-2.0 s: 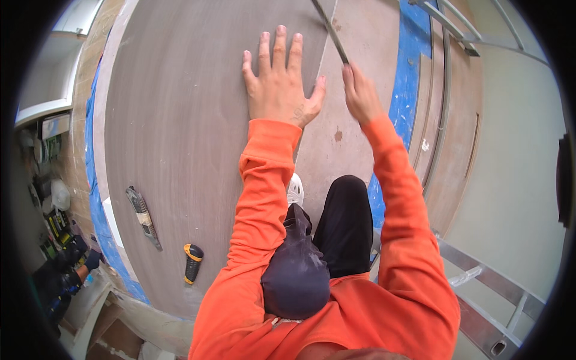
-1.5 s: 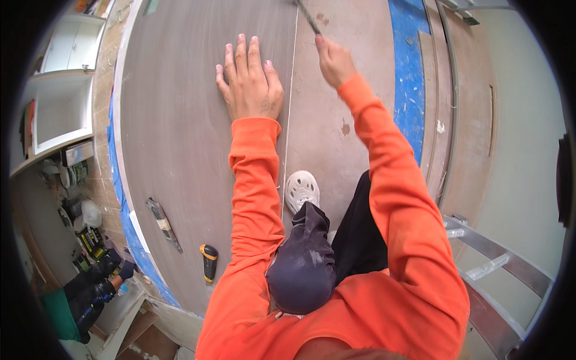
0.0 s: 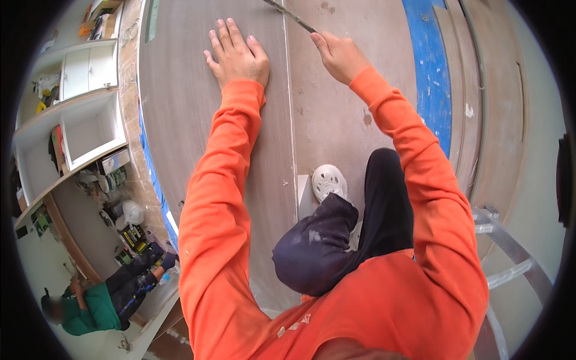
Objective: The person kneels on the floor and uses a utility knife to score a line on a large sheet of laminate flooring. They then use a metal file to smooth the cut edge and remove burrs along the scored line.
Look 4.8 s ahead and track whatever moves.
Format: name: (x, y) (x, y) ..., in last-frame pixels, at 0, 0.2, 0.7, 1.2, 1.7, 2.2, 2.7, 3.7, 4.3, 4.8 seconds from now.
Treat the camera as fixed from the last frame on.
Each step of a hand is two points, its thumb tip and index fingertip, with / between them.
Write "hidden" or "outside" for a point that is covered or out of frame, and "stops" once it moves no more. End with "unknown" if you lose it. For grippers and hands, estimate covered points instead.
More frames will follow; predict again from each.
metal file with black and yellow handle: (308, 28) (308, 25) (307, 17) (299, 20) (310, 29) (321, 38) (319, 34) (314, 26) outside (343, 16)
right hand: (310, 33)/(316, 42) (307, 17)/(313, 20) (311, 23)/(320, 30) (306, 23)/(318, 29) (300, 17)/(308, 16) (317, 37)/(325, 46) (309, 23)/(318, 27) (316, 34)/(325, 43) (315, 17)/(312, 12) (348, 31)/(349, 27)

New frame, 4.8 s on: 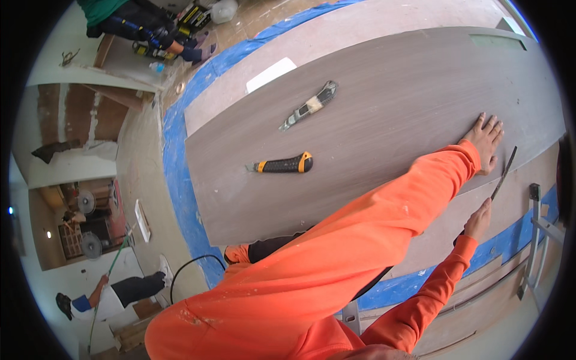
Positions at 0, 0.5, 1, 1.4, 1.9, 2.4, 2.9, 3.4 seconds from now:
metal file with black and yellow handle: (495, 193) (484, 201) (492, 182) (463, 211) (432, 256) (426, 259) (389, 261) (396, 261)
right hand: (487, 199)/(486, 196) (478, 207)/(471, 205) (491, 187)/(483, 187) (461, 219)/(455, 214) (431, 253)/(426, 248) (423, 253)/(415, 250) (391, 263)/(386, 262) (393, 261)/(389, 256)

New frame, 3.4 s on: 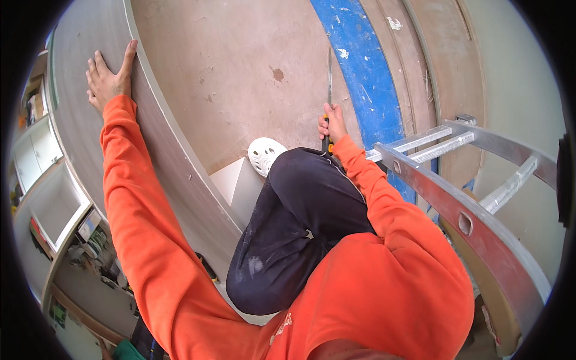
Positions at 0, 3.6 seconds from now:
metal file with black and yellow handle: (329, 99) (362, 178)
right hand: (329, 104)/(323, 109) (365, 185)/(362, 186)

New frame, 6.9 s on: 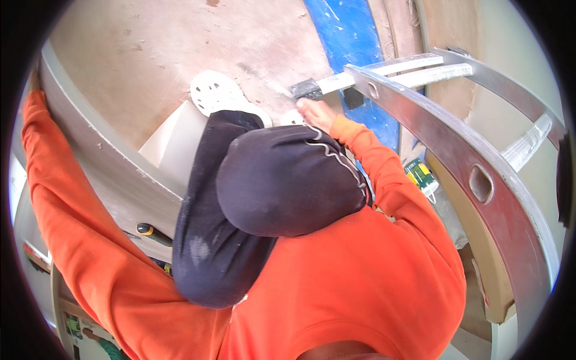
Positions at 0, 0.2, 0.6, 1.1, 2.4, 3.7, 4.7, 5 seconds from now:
metal file with black and yellow handle: (290, 97) (288, 67) (282, 38) (240, 28) (219, 52) hidden hidden hidden
right hand: (298, 105)/(300, 111) (297, 72)/(292, 91) (302, 42)/(298, 83) (269, 44)/(277, 82) (256, 71)/(248, 73) unknown

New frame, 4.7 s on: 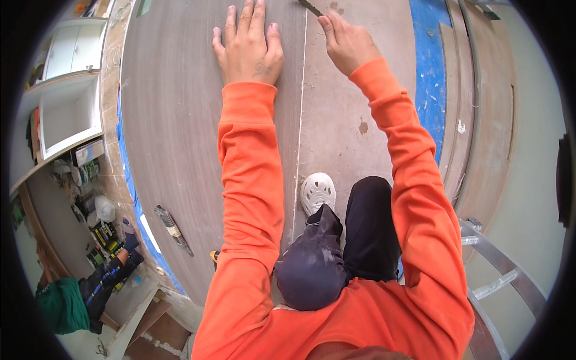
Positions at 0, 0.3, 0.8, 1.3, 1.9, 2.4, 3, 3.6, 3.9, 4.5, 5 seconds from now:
metal file with black and yellow handle: (318, 13) (318, 1) (311, 11) (307, 26) (311, 14) outside outside outside outside (319, 12) outside
left hand: (273, 34)/(258, 6) (301, 50)/(260, 3) (302, 55)/(260, 2) (297, 55)/(258, 3) (299, 53)/(260, 1) (306, 52)/(264, 0) unknown
right hand: (323, 27)/(328, 31) (325, 27)/(324, 20) (323, 33)/(320, 23) (314, 24)/(311, 22) (316, 19)/(316, 19) (317, 5)/(327, 11) (320, 0)/(326, 2) outside (323, 2)/(333, 7) (322, 12)/(329, 19) outside

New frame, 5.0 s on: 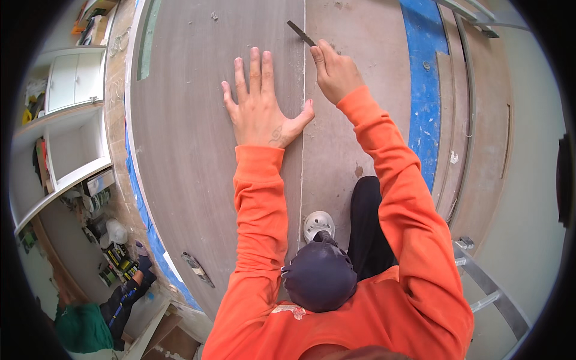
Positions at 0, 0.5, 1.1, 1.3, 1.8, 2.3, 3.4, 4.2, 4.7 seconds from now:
metal file with black and yellow handle: (311, 42) (314, 87) (314, 69) (320, 87) (322, 86) (320, 103) (310, 204) (309, 227) (310, 238)
left hand: (306, 103)/(267, 54) (303, 107)/(259, 57) (308, 106)/(260, 54) (310, 107)/(261, 54) (284, 94)/(254, 56) (250, 75)/(241, 51) (299, 255)/(268, 239) (298, 254)/(270, 240) (297, 255)/(268, 245)
right hand: (311, 62)/(316, 62) (319, 88)/(331, 90) (320, 83)/(333, 85) (326, 97)/(338, 100) (325, 92)/(338, 94) (323, 112)/(336, 113) (314, 205)/(323, 203) (312, 233)/(322, 231) (312, 239)/(321, 235)

